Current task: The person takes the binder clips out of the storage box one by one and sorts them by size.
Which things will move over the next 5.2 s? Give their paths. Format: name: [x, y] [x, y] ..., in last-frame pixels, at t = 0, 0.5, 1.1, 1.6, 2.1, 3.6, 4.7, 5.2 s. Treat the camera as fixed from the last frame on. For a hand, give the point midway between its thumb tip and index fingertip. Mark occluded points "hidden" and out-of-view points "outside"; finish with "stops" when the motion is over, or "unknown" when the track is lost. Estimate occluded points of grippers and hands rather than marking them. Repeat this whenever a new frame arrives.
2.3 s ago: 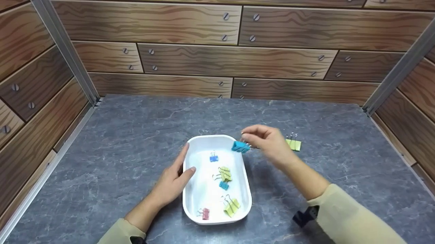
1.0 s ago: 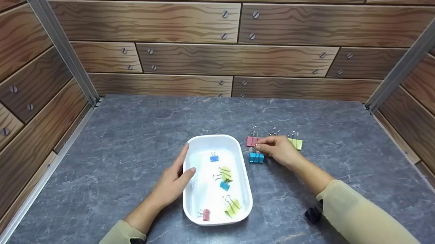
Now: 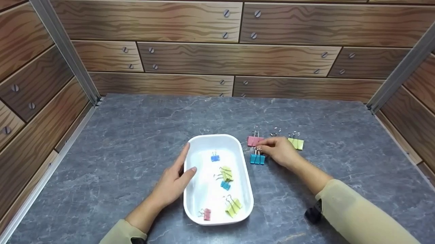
right hand: [262, 149] [263, 150] [268, 146] [254, 145] [235, 172] [231, 202] stops

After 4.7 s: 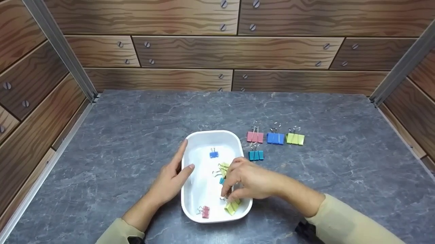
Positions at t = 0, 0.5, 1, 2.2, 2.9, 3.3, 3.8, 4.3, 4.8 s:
medium yellow binder clip: [232, 207] [232, 207] [228, 203] [224, 184] [272, 154] [278, 154] [278, 157] stops
right hand: [232, 201] [232, 200] [232, 199] [234, 177] [278, 146] [283, 147] [283, 150] [283, 151] [280, 143]

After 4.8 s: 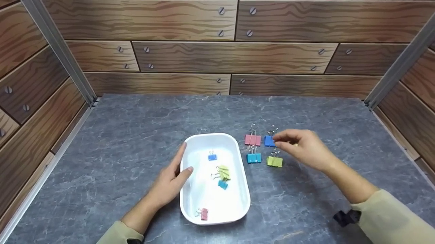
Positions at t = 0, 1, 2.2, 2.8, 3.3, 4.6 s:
medium yellow binder clip: [224, 173] [224, 173] [225, 177] [224, 177] [218, 170] [293, 153]
right hand: [277, 145] [224, 168] [223, 176] [224, 174] [222, 167] [297, 146]

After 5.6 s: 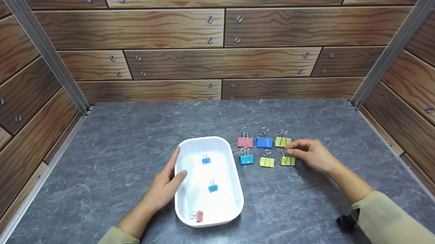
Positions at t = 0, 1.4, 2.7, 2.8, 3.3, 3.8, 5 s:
small pink binder clip: [199, 216] [199, 216] [199, 216] [199, 216] [199, 216] [200, 219] [221, 173]
right hand: [290, 154] [253, 153] [200, 205] [200, 206] [199, 217] [202, 219] [224, 170]

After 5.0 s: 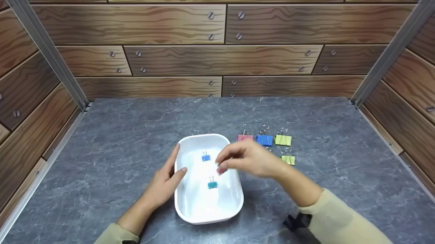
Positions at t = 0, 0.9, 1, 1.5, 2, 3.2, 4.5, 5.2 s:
small pink binder clip: [222, 170] [254, 167] [254, 170] [254, 176] [253, 177] stops
right hand: [224, 168] [258, 164] [258, 166] [257, 171] [256, 172] [258, 164] [219, 169] [216, 177]

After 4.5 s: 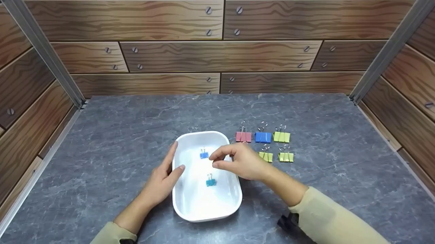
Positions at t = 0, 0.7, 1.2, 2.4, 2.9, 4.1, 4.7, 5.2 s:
small teal binder clip: [211, 182] [211, 182] [211, 182] [210, 185] [207, 179] [263, 161] [267, 173] [268, 176]
right hand: [217, 166] [215, 174] [214, 177] [214, 182] [213, 177] [268, 158] [270, 169] [271, 171]

